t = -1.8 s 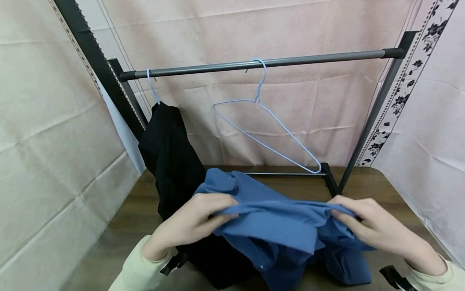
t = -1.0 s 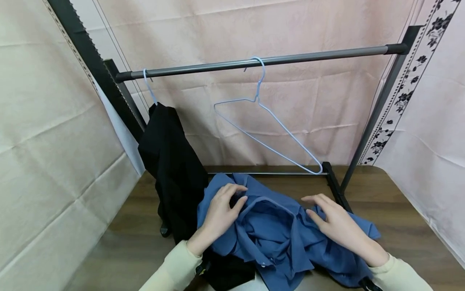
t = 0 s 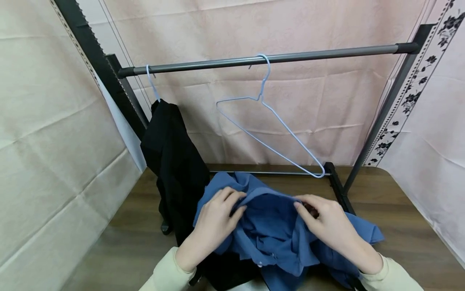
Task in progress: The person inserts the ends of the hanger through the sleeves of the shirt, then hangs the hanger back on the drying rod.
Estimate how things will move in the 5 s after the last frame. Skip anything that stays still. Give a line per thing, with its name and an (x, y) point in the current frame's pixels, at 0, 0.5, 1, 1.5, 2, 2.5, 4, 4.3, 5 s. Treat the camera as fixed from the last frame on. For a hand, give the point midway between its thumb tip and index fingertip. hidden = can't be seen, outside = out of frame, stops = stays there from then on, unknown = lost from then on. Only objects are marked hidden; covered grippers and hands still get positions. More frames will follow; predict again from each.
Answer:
blue button-up shirt: (280, 233) (279, 224) (279, 224) (278, 229) (278, 230) (278, 229) (280, 226) (279, 227) (282, 223)
light blue wire hanger: (262, 103) (262, 103) (262, 103) (261, 103) (265, 98) (291, 80) (322, 156) (305, 158) (297, 159)
left hand: (244, 201) (229, 165) (233, 157) (234, 161) (233, 163) (232, 162) (229, 155) (244, 157) (285, 156)
right hand: (292, 202) (297, 157) (292, 154) (299, 134) (300, 136) (331, 134) (395, 188) (371, 192) (352, 196)

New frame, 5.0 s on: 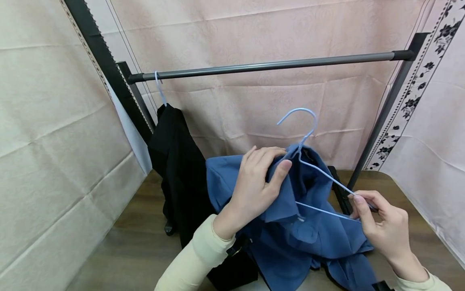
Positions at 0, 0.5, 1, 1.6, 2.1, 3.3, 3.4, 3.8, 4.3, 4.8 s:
blue button-up shirt: (283, 222) (287, 214) (288, 211) (285, 218) (281, 224) (276, 225) (275, 222) (279, 221) (285, 224) (284, 226)
light blue wire hanger: (298, 161) (319, 157) (329, 156) (308, 166) (291, 170) (265, 160) (259, 156) (257, 156) (257, 164) (262, 172)
left hand: (286, 157) (241, 146) (229, 139) (245, 156) (274, 166) (263, 160) (258, 157) (254, 156) (255, 168) (255, 171)
right hand: (352, 196) (362, 198) (371, 201) (359, 202) (349, 204) (315, 211) (323, 205) (358, 186) (376, 182) (388, 177)

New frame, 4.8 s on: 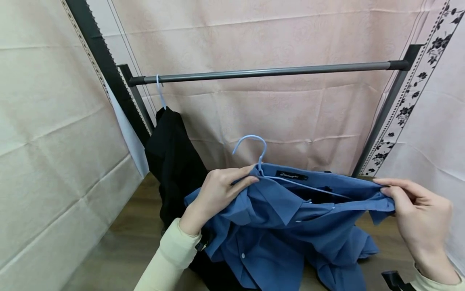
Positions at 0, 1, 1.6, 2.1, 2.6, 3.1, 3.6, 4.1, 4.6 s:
blue button-up shirt: (283, 230) (276, 220) (281, 228) (288, 223) (303, 217) (313, 210) (311, 216) (330, 207) (348, 190)
light blue wire hanger: (262, 175) (257, 160) (274, 172) (292, 167) (332, 157) (347, 146) (355, 156) (367, 130) (393, 99)
left hand: (255, 175) (252, 161) (267, 170) (269, 167) (239, 159) (242, 173) (233, 160) (255, 178) (268, 202)
right hand: (384, 182) (353, 200) (321, 187) (345, 188) (391, 187) (402, 182) (412, 187) (422, 166) (436, 150)

